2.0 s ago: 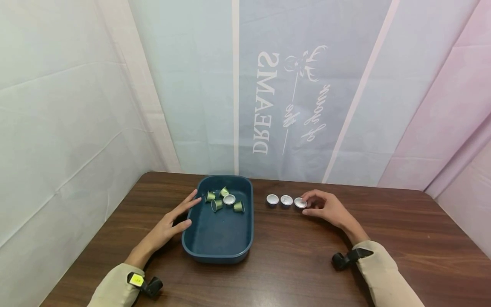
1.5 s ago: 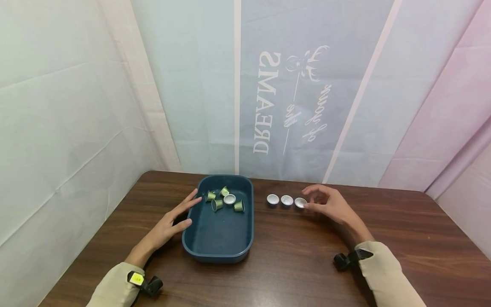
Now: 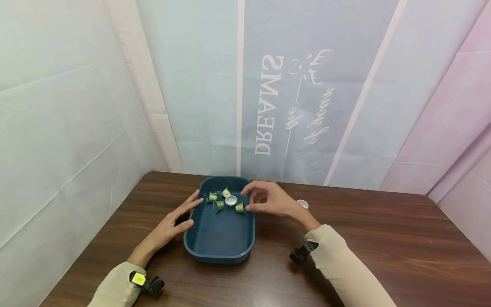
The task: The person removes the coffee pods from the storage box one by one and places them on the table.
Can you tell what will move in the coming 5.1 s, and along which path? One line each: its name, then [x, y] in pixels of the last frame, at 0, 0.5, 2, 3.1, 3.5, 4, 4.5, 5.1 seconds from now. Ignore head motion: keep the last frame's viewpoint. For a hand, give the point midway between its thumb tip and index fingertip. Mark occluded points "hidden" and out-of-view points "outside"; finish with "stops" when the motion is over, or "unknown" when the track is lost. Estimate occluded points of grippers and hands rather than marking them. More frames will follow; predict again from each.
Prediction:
green coffee pod with silver lid: [219, 206] [219, 206] [219, 206] [218, 209] [218, 212] [218, 217] [217, 218] [218, 209]
right hand: [248, 203] [236, 203] [216, 207] [217, 211] [217, 215] [217, 221] [217, 222] [219, 213]

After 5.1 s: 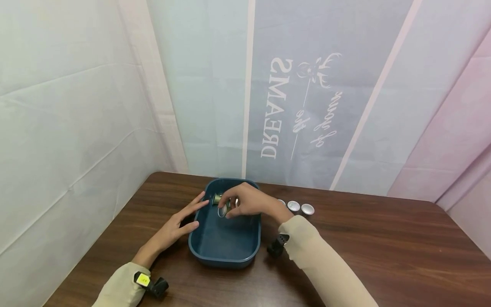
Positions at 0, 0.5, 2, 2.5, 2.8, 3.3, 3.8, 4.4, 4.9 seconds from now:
green coffee pod with silver lid: [223, 211] [240, 196] [301, 191] [319, 197] [324, 201] [324, 208] [322, 212] stops
right hand: [224, 214] [243, 200] [305, 195] [324, 200] [329, 206] [330, 212] [328, 216] stops

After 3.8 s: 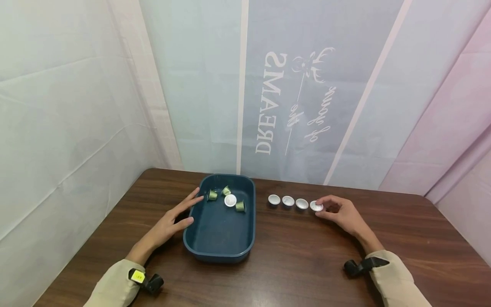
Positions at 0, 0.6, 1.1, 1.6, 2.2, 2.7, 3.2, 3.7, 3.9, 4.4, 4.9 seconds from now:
right hand: [322, 210] [321, 210] [321, 211] [322, 211] [325, 204] [306, 198] [281, 194] [255, 194] [246, 193] [236, 198] [232, 202]

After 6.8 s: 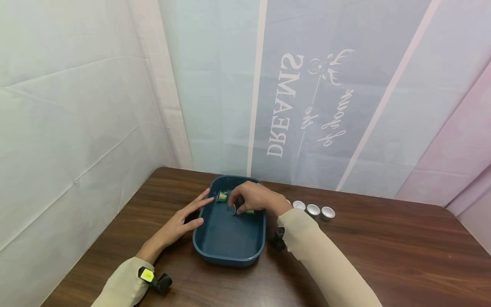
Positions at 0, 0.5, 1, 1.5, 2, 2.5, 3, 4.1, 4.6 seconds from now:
green coffee pod with silver lid: [233, 209] [233, 211] [237, 197] [258, 195] [278, 201] [290, 214] [286, 226] stops
right hand: [235, 212] [234, 214] [239, 202] [262, 199] [283, 206] [296, 221] [292, 232] stops

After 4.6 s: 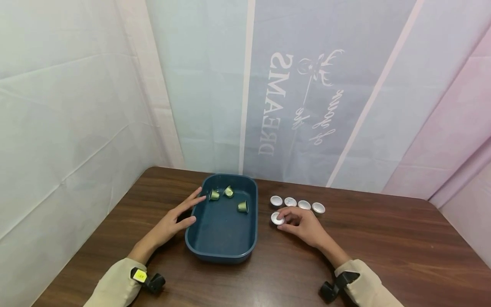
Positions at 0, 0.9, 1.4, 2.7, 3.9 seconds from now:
right hand: [284, 226] [284, 226] [287, 219] [253, 199] [239, 199]

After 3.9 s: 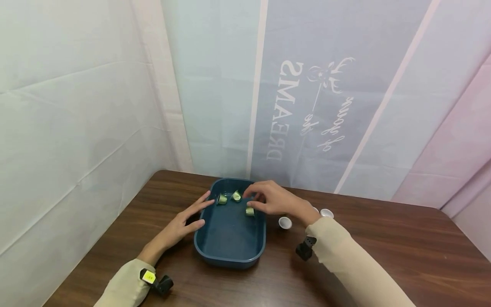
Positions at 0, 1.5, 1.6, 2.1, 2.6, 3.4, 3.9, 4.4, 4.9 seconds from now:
green coffee pod with silver lid: [250, 211] [237, 213] [237, 213] [233, 214] [231, 217] [235, 206] [247, 203] [265, 197] [283, 202]
right hand: [248, 204] [240, 214] [239, 214] [234, 217] [232, 220] [236, 210] [250, 206] [268, 200] [287, 205]

